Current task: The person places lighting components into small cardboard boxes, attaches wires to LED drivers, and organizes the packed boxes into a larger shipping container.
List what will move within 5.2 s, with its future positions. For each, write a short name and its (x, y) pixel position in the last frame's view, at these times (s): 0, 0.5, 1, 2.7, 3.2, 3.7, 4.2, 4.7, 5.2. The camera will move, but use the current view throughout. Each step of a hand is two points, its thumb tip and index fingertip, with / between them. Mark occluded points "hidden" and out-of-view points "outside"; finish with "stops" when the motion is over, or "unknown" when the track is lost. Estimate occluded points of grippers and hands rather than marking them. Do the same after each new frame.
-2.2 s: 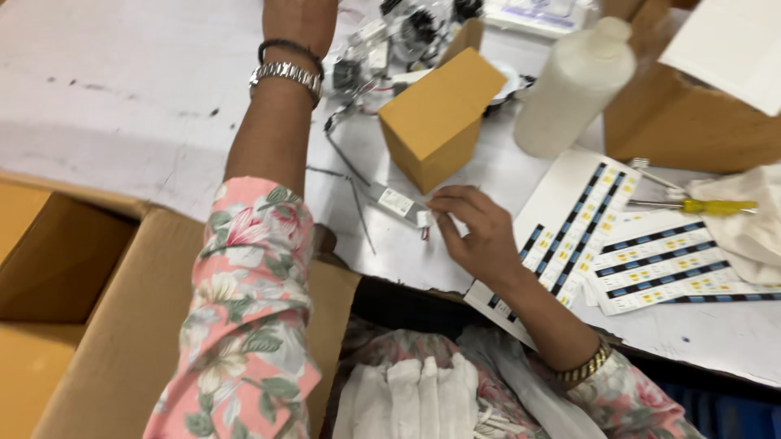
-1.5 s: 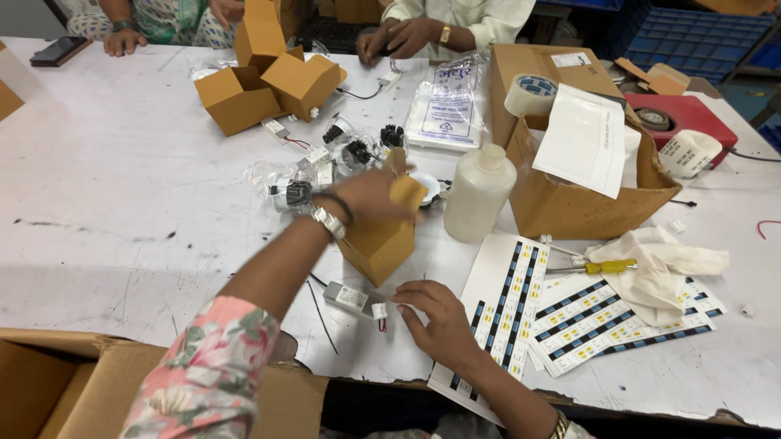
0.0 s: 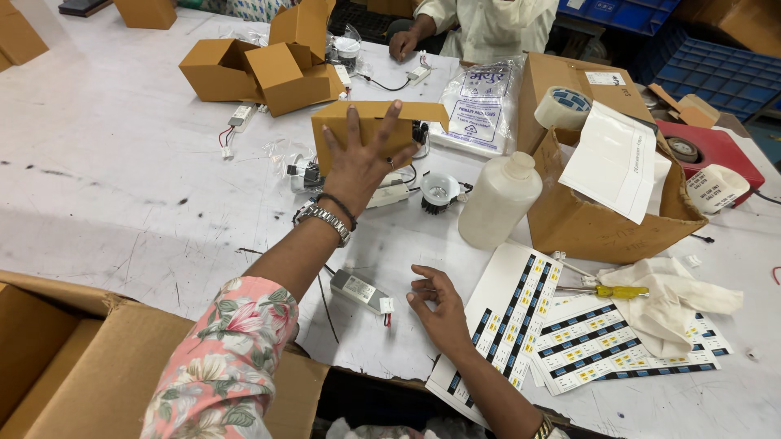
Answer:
small brown cardboard box: (366, 140) (370, 142) (359, 137) hidden hidden hidden (86, 155) stops
small brown cardboard box: hidden hidden hidden hidden outside (8, 246) (393, 324) (404, 317) (361, 328)
left hand: (374, 163)/(417, 143) (379, 166)/(414, 150) (369, 165)/(402, 153) unknown
right hand: (408, 296)/(412, 268) (409, 295)/(412, 268) (409, 297)/(407, 281) (398, 295)/(395, 286) (365, 297)/(357, 270) (400, 325)/(399, 296) (407, 371)/(402, 360) (417, 361)/(417, 361) (400, 371)/(394, 350)

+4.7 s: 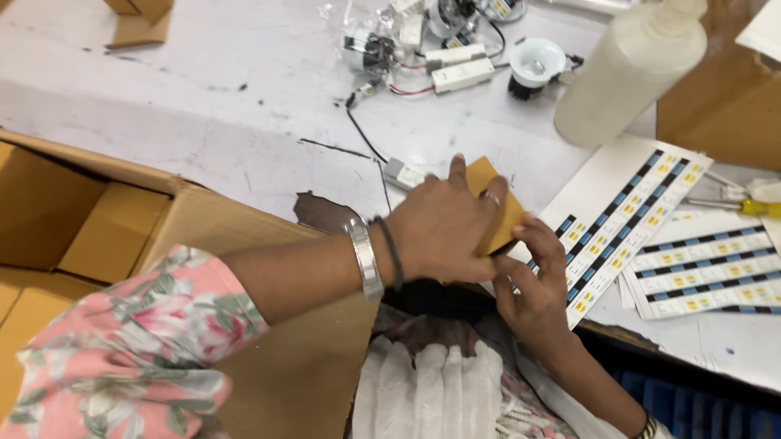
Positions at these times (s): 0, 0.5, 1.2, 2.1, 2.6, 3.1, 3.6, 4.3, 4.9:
small brown cardboard box: (486, 213) (437, 222) (419, 203) (213, 71) outside (255, 33) stops
LED downlight in clear plastic bag: hidden hidden (429, 229) (491, 173) (477, 177) (486, 194) (476, 197) (469, 155) (473, 159)
white LED driver with wires: hidden hidden hidden (372, 77) (382, 144) (389, 194) (395, 234) stops
left hand: (499, 263)/(489, 179) (410, 194)/(428, 167) (388, 273)/(406, 265) (236, 108)/(232, 116) outside (489, 230)/(493, 155) (483, 222)/(478, 172) (463, 170)/(479, 122) (469, 190)/(498, 166)
right hand: (494, 262)/(495, 262) (476, 270)/(470, 248) (477, 222)/(473, 199) (562, 130)/(509, 109) (502, 173)/(495, 156) (509, 196)/(493, 180) (506, 245)/(499, 203) (485, 215)/(481, 204) (502, 237)/(496, 229)

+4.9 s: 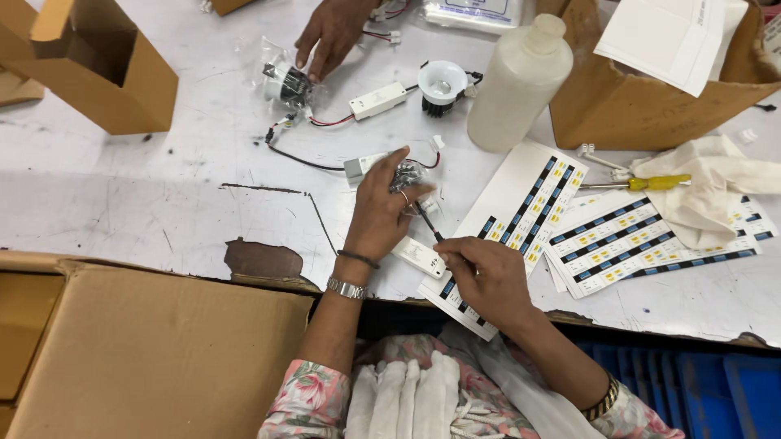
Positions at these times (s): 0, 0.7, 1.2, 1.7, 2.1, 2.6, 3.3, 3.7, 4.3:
sheet of sticker labels: (512, 226) (512, 226) (520, 247) (530, 243) (525, 247) (522, 247) stops
left hand: (411, 211)/(433, 187) (429, 219)/(447, 157) (525, 207)/(501, 165) (503, 228)/(508, 182) (507, 226)/(515, 188) (503, 223)/(510, 191) (498, 222)/(507, 193) (495, 222)/(503, 196) (490, 222)/(496, 198)
right hand: (447, 255)/(440, 248) (539, 241)/(541, 220) (543, 227)/(545, 206) (516, 236)/(522, 216) (516, 237)/(526, 228) (513, 237)/(524, 229) (514, 235)/(520, 218) (515, 235)/(525, 228) (573, 243)/(576, 230)

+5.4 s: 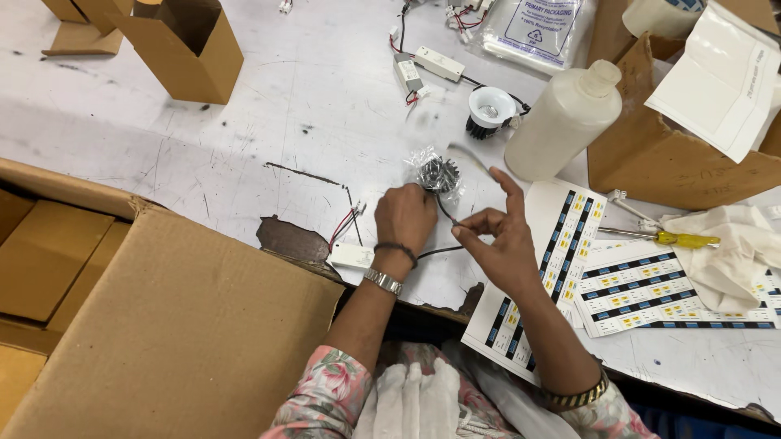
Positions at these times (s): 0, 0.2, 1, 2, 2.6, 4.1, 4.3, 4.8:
LED downlight in clear plastic bag: (434, 176) (435, 176) (466, 190) (502, 214) (506, 206) (497, 179) (494, 171) (488, 172)
black and white sticker label: (470, 159) (478, 169) (505, 206) (503, 273) (508, 245) (541, 130) (549, 123) (547, 85)
left hand: (428, 194)/(423, 203) (416, 185)/(409, 198) (458, 233)/(455, 212) (501, 262)/(500, 236) (489, 230)/(506, 237) (484, 207)/(492, 168) (482, 193)/(483, 180) (467, 189)/(472, 187)
right hand: (458, 233)/(498, 172) (460, 242)/(500, 185) (505, 241)/(521, 215) (521, 268)/(519, 267) (519, 246)/(523, 243) (514, 204)/(547, 142) (519, 188)/(553, 133) (515, 160)/(555, 103)

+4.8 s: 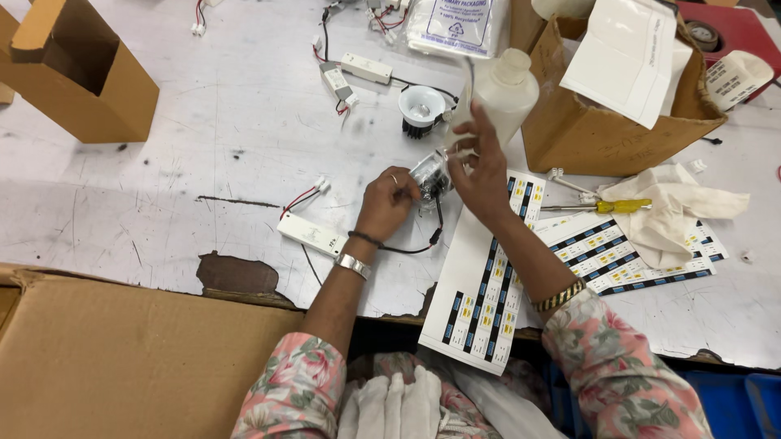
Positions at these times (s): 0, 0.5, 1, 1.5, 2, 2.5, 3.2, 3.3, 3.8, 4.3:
LED downlight in clear plastic bag: (431, 176) (429, 188) (432, 198) (424, 216) (434, 216) (429, 204) (416, 214) (423, 207) (436, 201) (439, 200)
black and white sticker label: (466, 85) (426, 78) (392, 85) (357, 130) (443, 138) (555, 150) (371, 140) (366, 136) (508, 221) (460, 248)
left hand: (411, 197)/(416, 194) (425, 204)/(414, 205) (421, 206)/(408, 198) (437, 235)/(440, 233) (470, 237)/(466, 234) (461, 249)/(460, 237) (453, 260)/(445, 260) (450, 258)/(446, 256) (451, 254)/(451, 246) (433, 249)/(450, 244)
right hand: (451, 162)/(476, 102) (430, 161)/(439, 99) (419, 180)/(404, 105) (420, 183)/(369, 132) (411, 212)/(420, 110) (500, 243)/(535, 190) (418, 225)/(391, 154) (423, 225)/(395, 158) (518, 242)/(520, 228) (476, 249)/(477, 249)

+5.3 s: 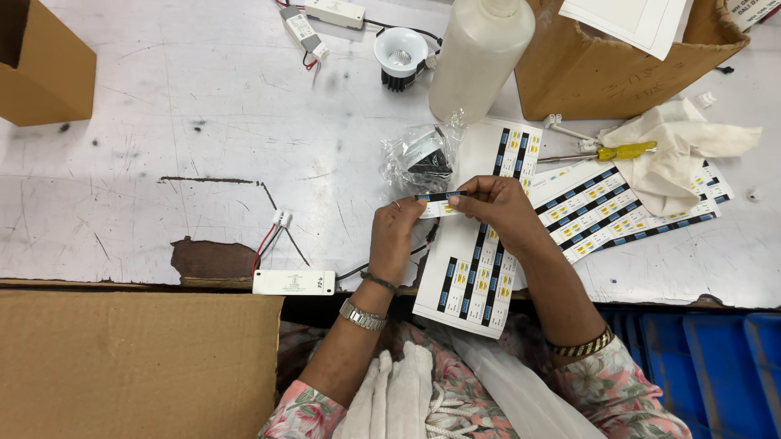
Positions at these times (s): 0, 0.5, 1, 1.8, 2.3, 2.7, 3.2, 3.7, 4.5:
LED downlight in clear plastic bag: (422, 156) (421, 162) (422, 157) (419, 154) (420, 157) (420, 153) (430, 146) (432, 144) (426, 144)
black and white sticker label: (439, 204) (444, 207) (551, 159) (438, 186) (432, 203) (422, 209) (451, 198) (453, 207) (448, 198)
left hand: (420, 201)/(434, 215) (415, 201)/(432, 211) (416, 203)/(433, 198) (406, 196)/(431, 198) (390, 180)/(429, 194) (392, 181)/(431, 188) (383, 178)/(428, 188) (416, 193)/(433, 185) (411, 183)/(417, 169)
right hand: (452, 203)/(455, 203) (459, 207)/(460, 204) (569, 167)/(569, 164) (456, 187)/(456, 183) (451, 199)/(450, 196) (444, 204)/(443, 203) (456, 196)/(463, 183) (467, 216)/(464, 188) (464, 187)/(457, 187)

